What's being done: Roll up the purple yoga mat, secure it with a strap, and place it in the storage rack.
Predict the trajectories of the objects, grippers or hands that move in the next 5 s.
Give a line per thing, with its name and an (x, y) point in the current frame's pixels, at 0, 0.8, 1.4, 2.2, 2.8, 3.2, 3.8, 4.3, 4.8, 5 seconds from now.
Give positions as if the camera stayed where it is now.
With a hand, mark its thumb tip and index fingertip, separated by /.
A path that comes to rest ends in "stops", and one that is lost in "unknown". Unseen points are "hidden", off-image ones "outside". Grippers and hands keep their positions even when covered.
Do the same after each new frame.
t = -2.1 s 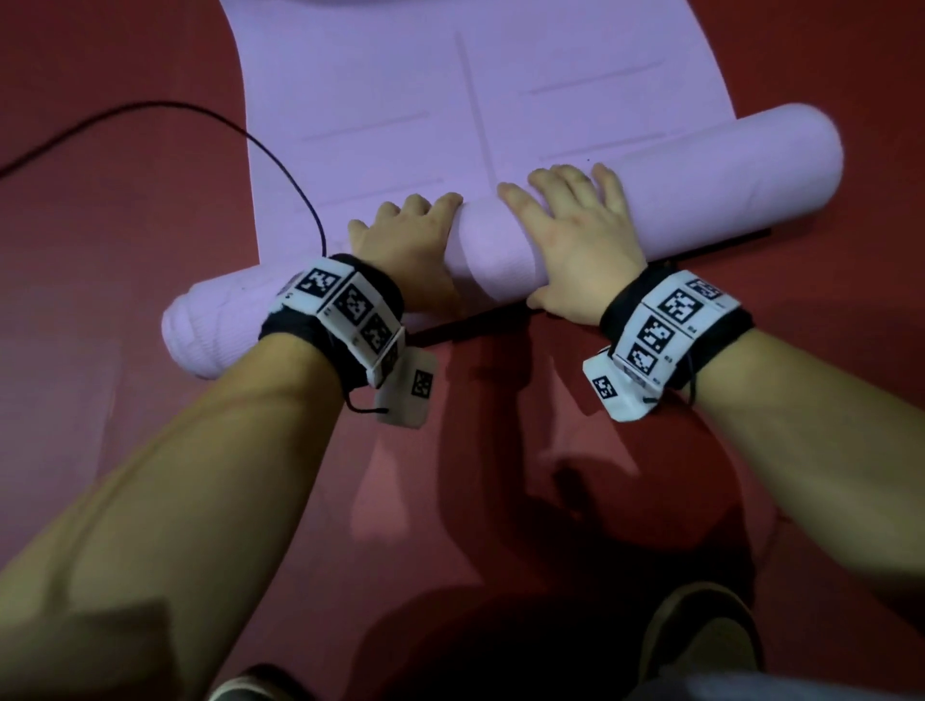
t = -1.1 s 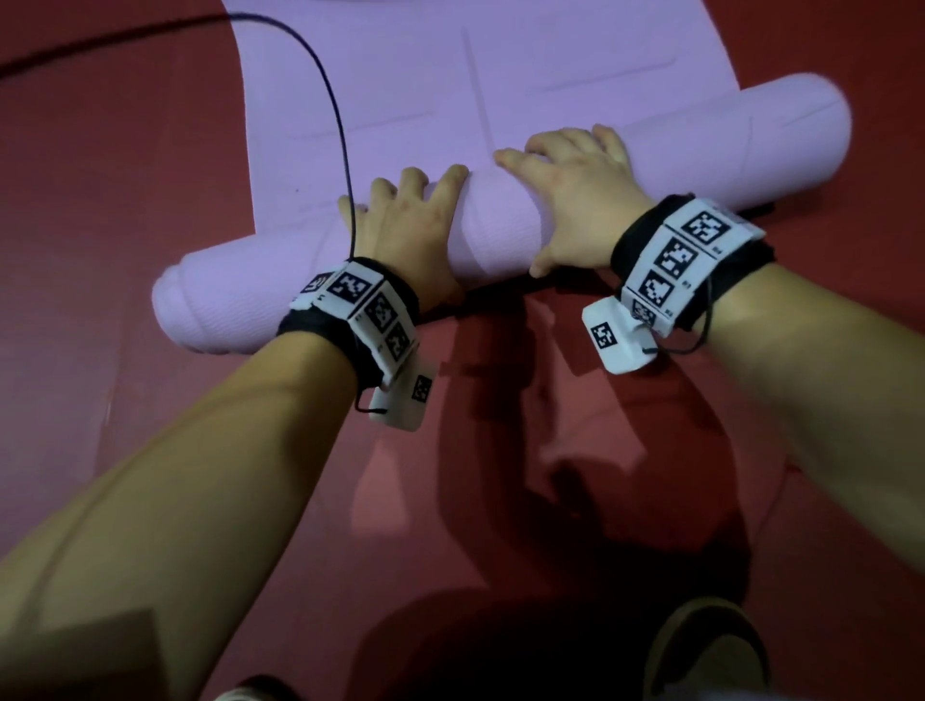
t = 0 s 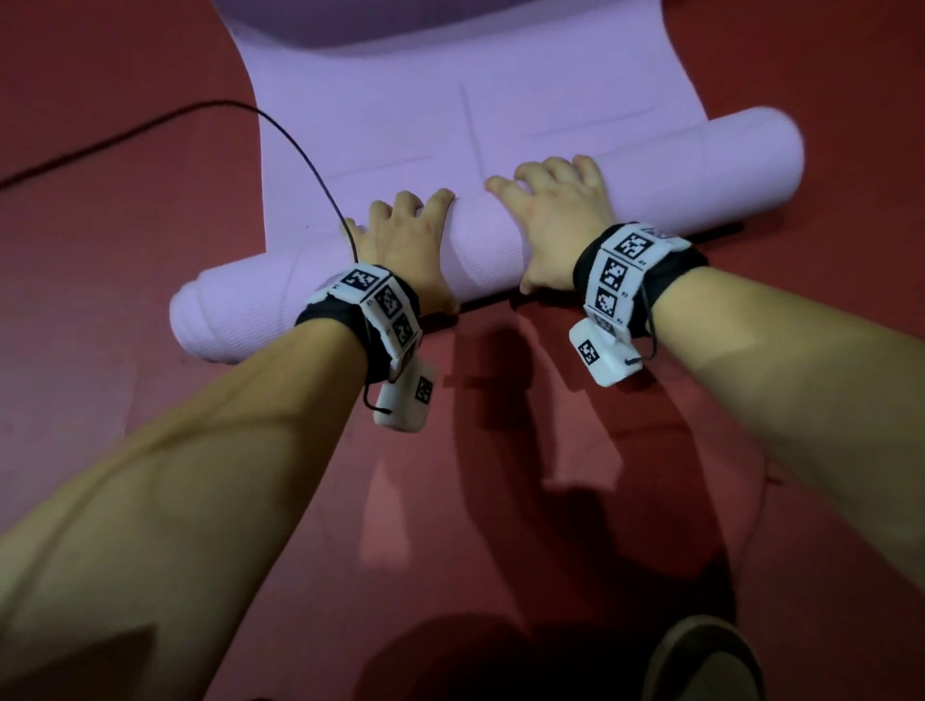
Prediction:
purple yoga mat: (486, 238) (503, 344) (498, 325) (489, 290) (484, 271) (479, 256) (476, 241) (473, 240) (487, 307) (504, 347)
left hand: (456, 317)/(445, 205) (475, 434)/(469, 337) (478, 393)/(455, 300) (479, 357)/(450, 288) (471, 330)/(446, 242) (464, 331)/(441, 218) (450, 323)/(428, 204) (456, 307)/(427, 200) (462, 386)/(446, 274) (471, 437)/(458, 323)
right hand: (527, 299)/(497, 185) (551, 409)/(508, 294) (537, 382)/(495, 271) (533, 357)/(494, 241) (531, 332)/(487, 217) (518, 308)/(477, 197) (518, 296)/(483, 181) (516, 297)/(479, 181) (540, 371)/(500, 258) (562, 414)/(515, 306)

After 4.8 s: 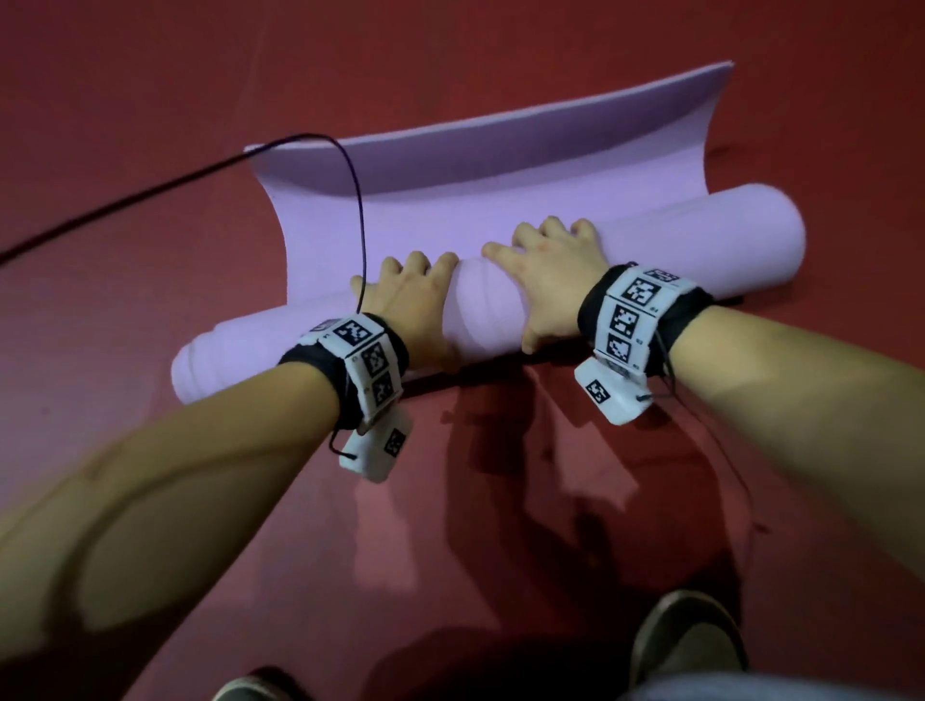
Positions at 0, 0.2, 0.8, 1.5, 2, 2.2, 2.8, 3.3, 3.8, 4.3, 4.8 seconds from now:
purple yoga mat: (486, 299) (500, 334) (498, 329) (491, 300) (484, 279) (483, 272) (472, 255) (461, 253) (464, 252) (458, 254) (459, 272)
left hand: (462, 370)/(449, 270) (470, 415)/(459, 314) (479, 390)/(467, 298) (473, 356)/(459, 273) (463, 334)/(452, 234) (461, 325)/(454, 224) (465, 314)/(447, 210) (451, 316)/(446, 206) (458, 310)/(444, 212) (453, 317)/(428, 182) (434, 342)/(423, 224)
right hand: (533, 357)/(497, 256) (552, 395)/(510, 298) (544, 389)/(503, 281) (526, 353)/(490, 249) (522, 337)/(490, 227) (519, 319)/(486, 216) (508, 284)/(479, 191) (479, 234)/(470, 193) (479, 179)/(440, 182) (476, 222)/(472, 220) (500, 317)/(452, 209)

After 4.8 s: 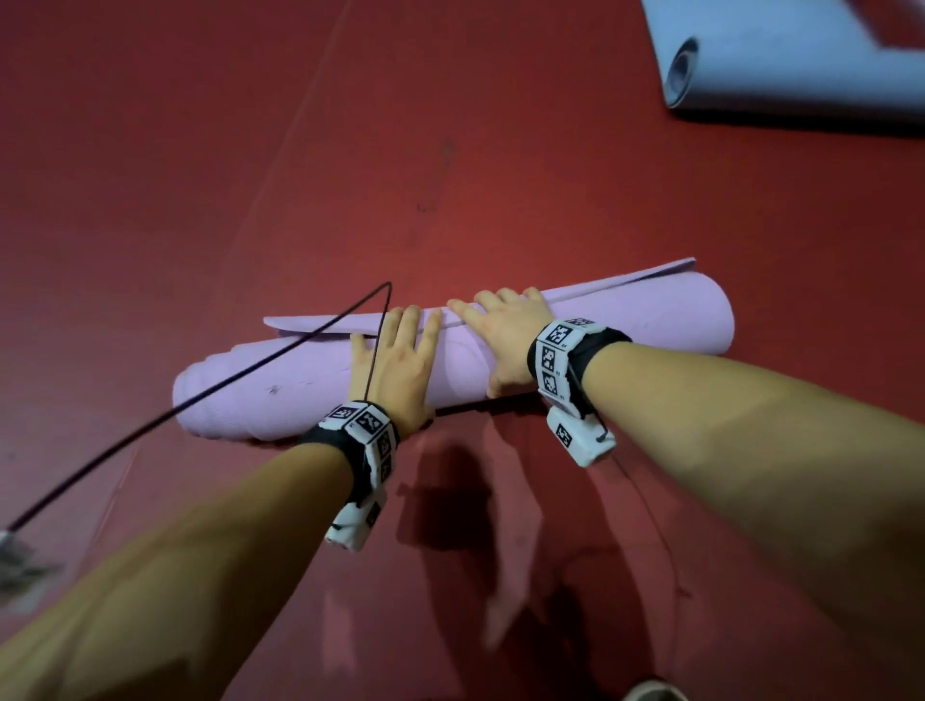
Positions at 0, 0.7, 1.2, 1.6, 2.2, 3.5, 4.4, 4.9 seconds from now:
purple yoga mat: (457, 357) (277, 166) (302, 129) outside outside outside outside outside
left hand: (428, 418)/(429, 313) (240, 146)/(309, 125) (207, 134)/outside outside (439, 45)/outside unknown
right hand: (491, 401)/(455, 302) (296, 228)/(291, 78) (299, 167)/(338, 42) (318, 69)/outside (403, 114)/outside (368, 97)/outside (372, 33)/outside outside

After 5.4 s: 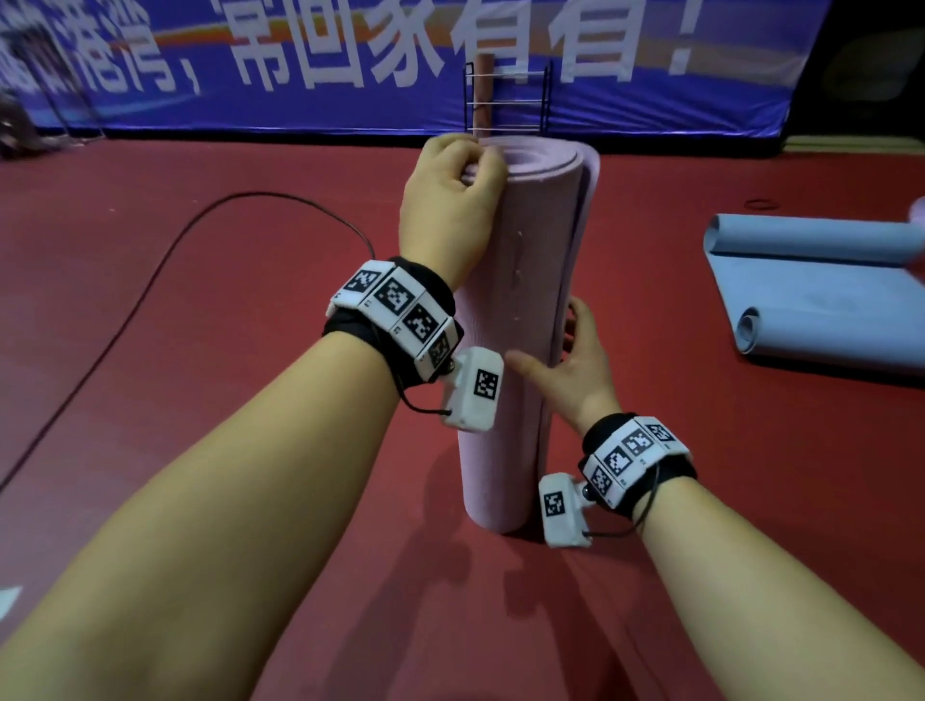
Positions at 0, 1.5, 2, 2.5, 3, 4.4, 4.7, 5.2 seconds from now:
purple yoga mat: (513, 335) (503, 333) (450, 327) (418, 282) outside outside outside outside
left hand: (493, 145)/(499, 169) (524, 228)/(453, 132) (487, 294)/(364, 239) (447, 246)/(361, 212) outside outside outside outside
right hand: (504, 353)/(554, 300) (532, 331)/(564, 294) (464, 337)/(497, 288) (455, 294)/(472, 251) outside outside outside outside

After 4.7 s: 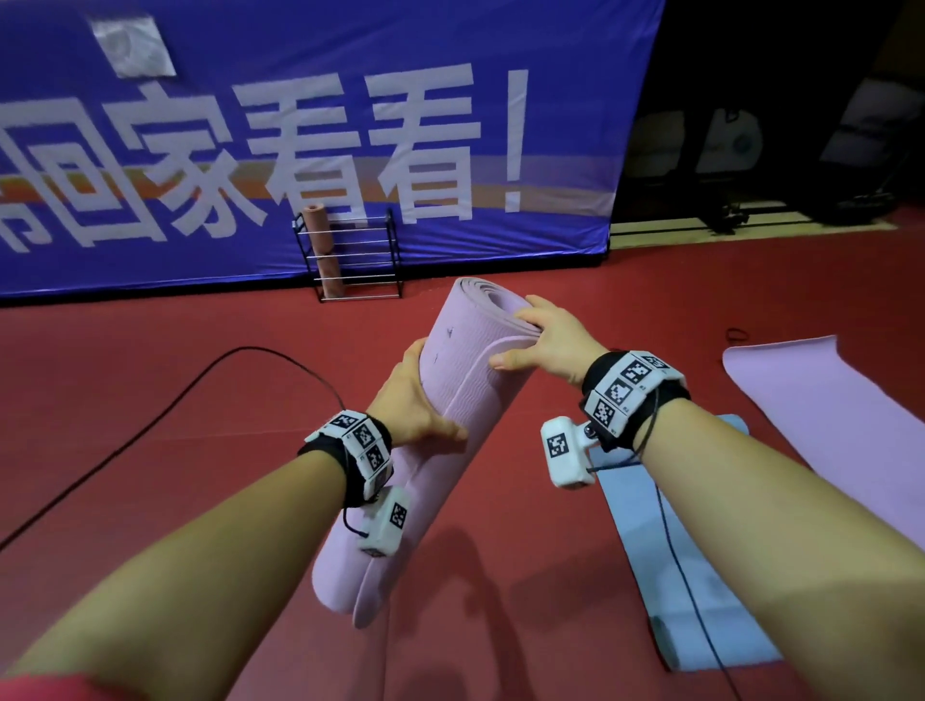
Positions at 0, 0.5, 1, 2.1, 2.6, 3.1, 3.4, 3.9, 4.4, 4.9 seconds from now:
purple yoga mat: (426, 441) (450, 305) (423, 268) (424, 351) (426, 374) (414, 381) stops
black loop strap: (616, 357) (616, 357) (616, 357) (616, 357) (458, 359) (459, 368) (460, 363) (458, 358) (441, 353) (438, 356)
left hand: (472, 437)/(440, 344) (490, 284)/(468, 241) (449, 252)/(430, 226) (434, 352)/(421, 343) (446, 368)/(431, 358) (446, 374)/(431, 362) (444, 373)/(430, 360) (445, 380)/(434, 366) (444, 382)/(442, 359) (443, 382)/(439, 358)
right hand: (492, 366)/(502, 339) (493, 266)/(497, 256) (453, 239)/(459, 239) (440, 344)/(440, 341) (463, 362)/(462, 360) (462, 366)/(463, 364) (460, 362)/(461, 360) (458, 358)/(462, 355) (441, 351)/(443, 348) (441, 354)/(440, 353)

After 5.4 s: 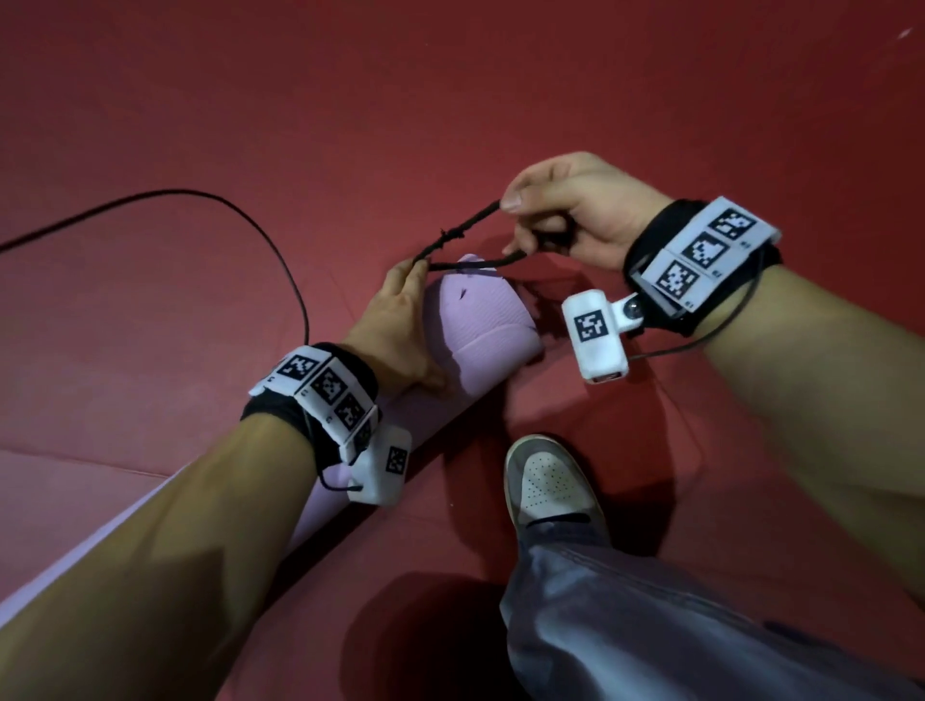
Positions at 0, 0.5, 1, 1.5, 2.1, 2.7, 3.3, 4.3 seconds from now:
purple yoga mat: (282, 455) (290, 456) (284, 462) (287, 456) (285, 455) (281, 456) (264, 448) (292, 413)
black loop strap: (477, 246) (468, 316) (477, 282) (522, 231) (463, 301) (464, 298) (457, 282) (432, 224)
left hand: (448, 389)/(413, 259) (457, 392)/(416, 253) (453, 392)/(439, 258) (451, 393)/(439, 261) (450, 389)/(452, 272) (449, 371)/(449, 272) (495, 366)/(448, 258) (424, 325)/(370, 211)
right hand: (504, 211)/(506, 215) (495, 333)/(440, 335) (481, 318)/(448, 269) (473, 207)/(483, 174) (457, 345)/(458, 284) (467, 331)/(458, 276) (455, 323)/(466, 268) (471, 228)/(472, 240)

